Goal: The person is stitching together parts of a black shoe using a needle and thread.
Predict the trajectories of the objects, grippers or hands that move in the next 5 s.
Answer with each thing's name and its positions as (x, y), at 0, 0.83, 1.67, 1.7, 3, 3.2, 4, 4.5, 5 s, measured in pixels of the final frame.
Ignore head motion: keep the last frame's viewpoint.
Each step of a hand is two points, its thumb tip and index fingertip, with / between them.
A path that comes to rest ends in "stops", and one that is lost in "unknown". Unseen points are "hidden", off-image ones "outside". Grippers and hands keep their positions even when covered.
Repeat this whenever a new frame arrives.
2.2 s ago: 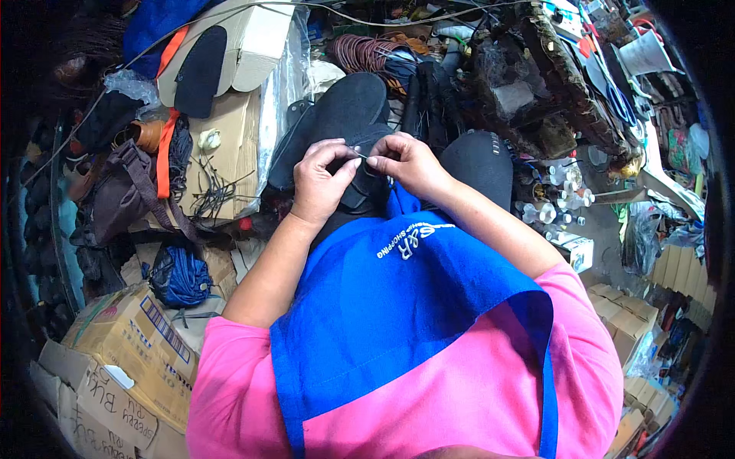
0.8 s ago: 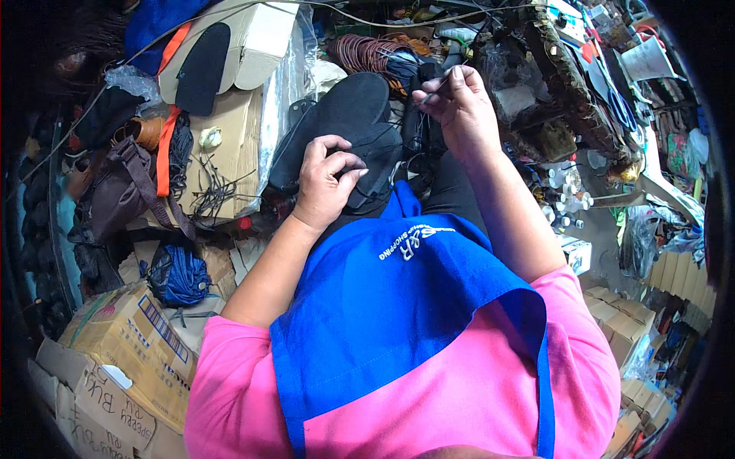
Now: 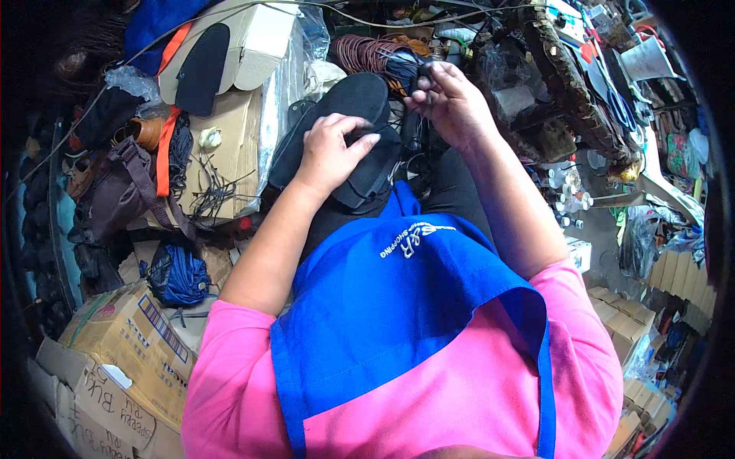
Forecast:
needle with black thread: (423, 96) (370, 149) (355, 149) (354, 150) (355, 162) (366, 174) (360, 146) stops
left hand: (374, 140)/(363, 130) (362, 132)/(353, 124) (345, 161)/(336, 152) (345, 160)/(336, 152) (342, 145)/(343, 138) (339, 141)/(338, 136) (337, 142)/(340, 135) (339, 151)/(343, 144) (334, 147)/(339, 141)
right hand: (434, 66)/(424, 65) (371, 153)/(381, 148) (374, 147)/(372, 134) (370, 150)/(367, 137) (359, 167)/(365, 161) (367, 182)/(372, 179) (467, 212)/(467, 210) (398, 144)/(391, 126) (372, 144)/(370, 135)

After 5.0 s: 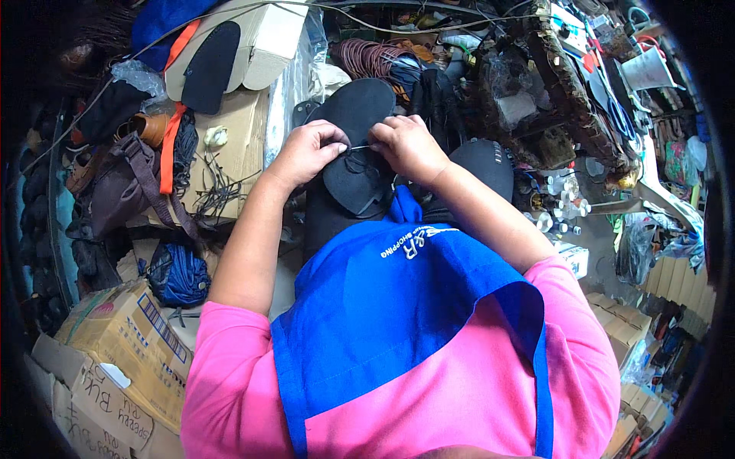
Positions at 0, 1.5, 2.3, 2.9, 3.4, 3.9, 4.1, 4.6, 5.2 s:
black leather shoe upper: (356, 143) (359, 143) (336, 107) (342, 82) (378, 124) (395, 122) (390, 129) (378, 85) (377, 97)
needle with black thread: (361, 147) (456, 161) (382, 165) (427, 52) hidden hidden hidden (502, 49) (394, 103)
left hand: (340, 150)/(344, 144) (331, 191)/(347, 152) (324, 111)/(326, 105) (310, 70)/(319, 74) (343, 92)/(337, 91) (372, 106)/(370, 95) (364, 103)/(358, 96) (349, 74)/(349, 70) (365, 74)/(355, 71)
right hand: (377, 148)/(375, 139) (660, 152)/(654, 139) (454, 119)/(458, 102) (421, 52)/(411, 53) (413, 137)/(407, 138) (400, 129)/(387, 101) (394, 100)/(379, 72) (506, 58)/(497, 54) (397, 115)/(405, 107)

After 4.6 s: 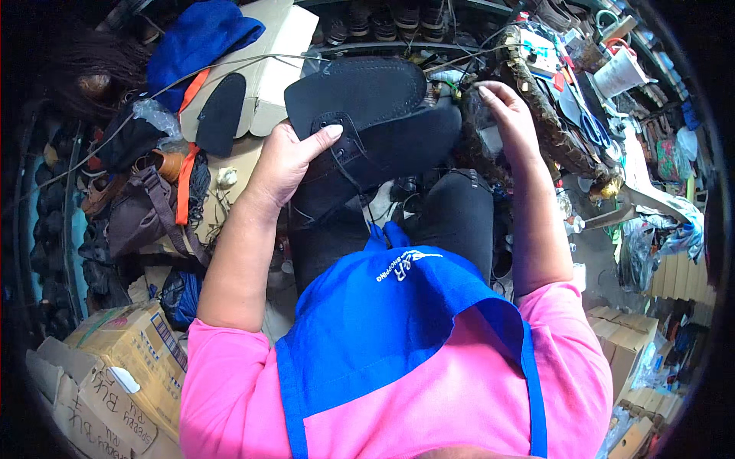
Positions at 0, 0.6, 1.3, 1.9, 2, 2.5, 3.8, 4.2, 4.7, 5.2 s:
black leather shoe upper: (362, 132) (364, 141) (372, 129) (323, 146) (248, 177) (249, 150) (321, 156) (315, 160) (317, 162) (419, 171)
needle with black thread: (469, 86) (375, 147) (401, 138) (422, 132) (451, 133) (504, 182) (409, 152) (384, 151) (384, 152) (393, 206)
left hand: (337, 125)/(338, 120) (352, 122)/(345, 119) (341, 104)/(346, 88) (257, 105)/(285, 93) (241, 116)/(265, 111) (295, 122)/(301, 120) (376, 146)/(395, 154) (363, 149)/(385, 158) (359, 151)/(384, 159) (398, 115)/(395, 103)
right hand: (477, 93)/(470, 89) (381, 157)/(388, 148) (477, 110)/(462, 109) (435, 139)/(442, 136) (477, 144)/(485, 141) (578, 218)/(574, 215) (430, 165)/(427, 157) (398, 163)/(394, 155) (396, 163)/(393, 155) (426, 168)/(415, 134)

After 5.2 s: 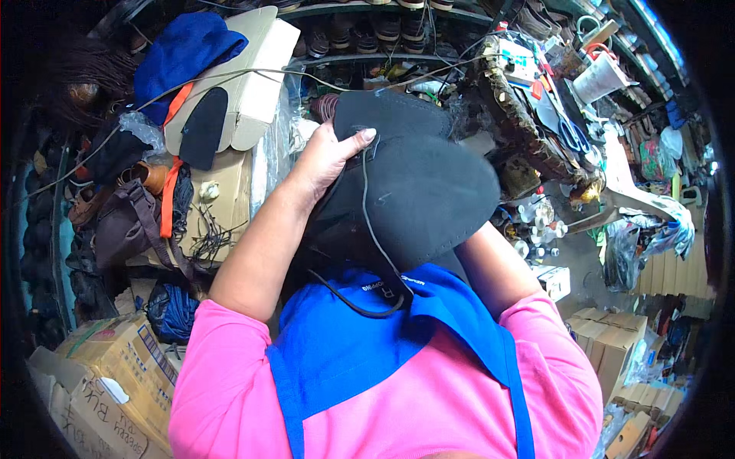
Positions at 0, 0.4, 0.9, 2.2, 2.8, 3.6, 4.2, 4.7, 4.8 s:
black leather shoe upper: (396, 184) (406, 142) (368, 141) (347, 104) (391, 112) (411, 113) (432, 157) (411, 189) (411, 186)
needle with black thread: (370, 218) (398, 172) (384, 134) (492, 199) (398, 114) (414, 126) (409, 146) (404, 163) (403, 163)
left hand: (374, 129)/(372, 117) (380, 105)/(375, 99) (366, 114)/(370, 113) (323, 79)/(317, 86) (385, 122)/(378, 98) (393, 128)/(393, 110) (394, 154)/(407, 141) (386, 168)/(395, 159) (387, 171)/(396, 159)
right hand: (403, 180)/(392, 147) (394, 144)/(393, 113) (401, 136)/(399, 118) (567, 278)/(569, 273) (414, 135)/(410, 123) (415, 133)/(409, 124) (419, 153)/(422, 134) (414, 162)/(407, 166) (406, 160)/(401, 165)

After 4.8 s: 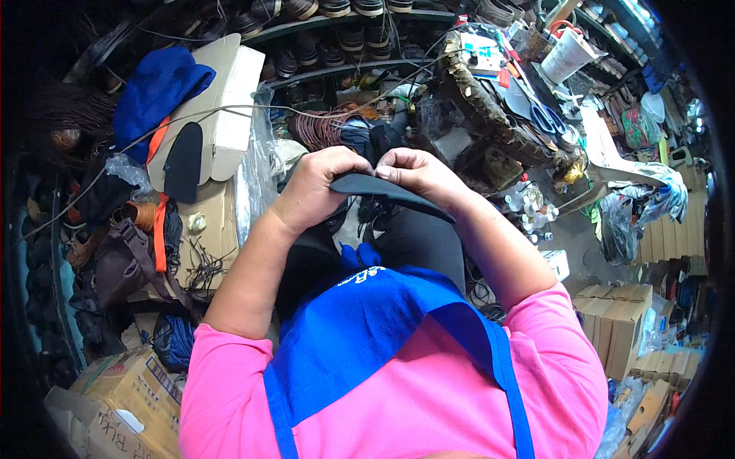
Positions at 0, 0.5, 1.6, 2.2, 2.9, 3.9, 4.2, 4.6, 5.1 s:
black leather shoe upper: (385, 195) (399, 194) (429, 205) (434, 207) (430, 148) (337, 194) (345, 163) (417, 167) (407, 176)
needle with black thread: (374, 173) (452, 84) (413, 176) (415, 188) hidden (367, 148) (365, 145) (375, 155) (369, 156)
left hand: (360, 184)/(366, 172) (365, 168)/(364, 149) (401, 172)/(378, 151) (404, 189)/(397, 200) (373, 136)/(390, 124) (339, 136)/(338, 117) (342, 146)/(339, 128) (361, 152)/(354, 135) (358, 153)/(362, 149)
right hand: (377, 170)/(374, 176) (471, 65)/(461, 60) (431, 195)/(422, 193) (442, 179)/(437, 162) (435, 125)/(415, 108) (384, 159)/(376, 146) (375, 170)/(364, 147) (390, 191)/(388, 156) (415, 158)/(406, 137)

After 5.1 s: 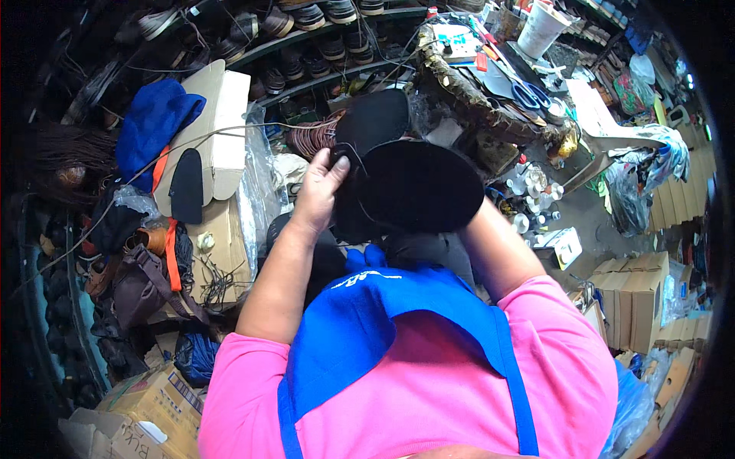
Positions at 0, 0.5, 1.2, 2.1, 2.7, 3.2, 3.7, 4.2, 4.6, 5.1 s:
black leather shoe upper: (396, 172) (368, 182) (305, 118) (366, 119) (419, 223) (424, 195) (425, 206) (406, 215) (450, 203) (352, 221)
needle with black thread: (357, 158) (360, 137) (549, 148) (411, 142) (502, 239) (513, 255) (437, 214) (470, 281) (465, 212) (385, 200)
left hand: (345, 157)/(350, 153) (348, 141)/(351, 144) (279, 105)/(283, 100) (338, 133)/(335, 127) (399, 254)/(403, 250) (411, 215)/(409, 190) (413, 225)/(405, 215) (394, 218)/(383, 208) (411, 203)/(406, 206) (333, 196)/(320, 190)
right hand: (402, 154)/(392, 135) (366, 143)/(371, 131) (572, 165)/(578, 159) (413, 158)/(401, 145) (508, 248)/(511, 233) (559, 292)/(562, 281) (450, 228)/(449, 232) (475, 287)/(464, 297) (455, 205)/(454, 218) (391, 203)/(395, 207)

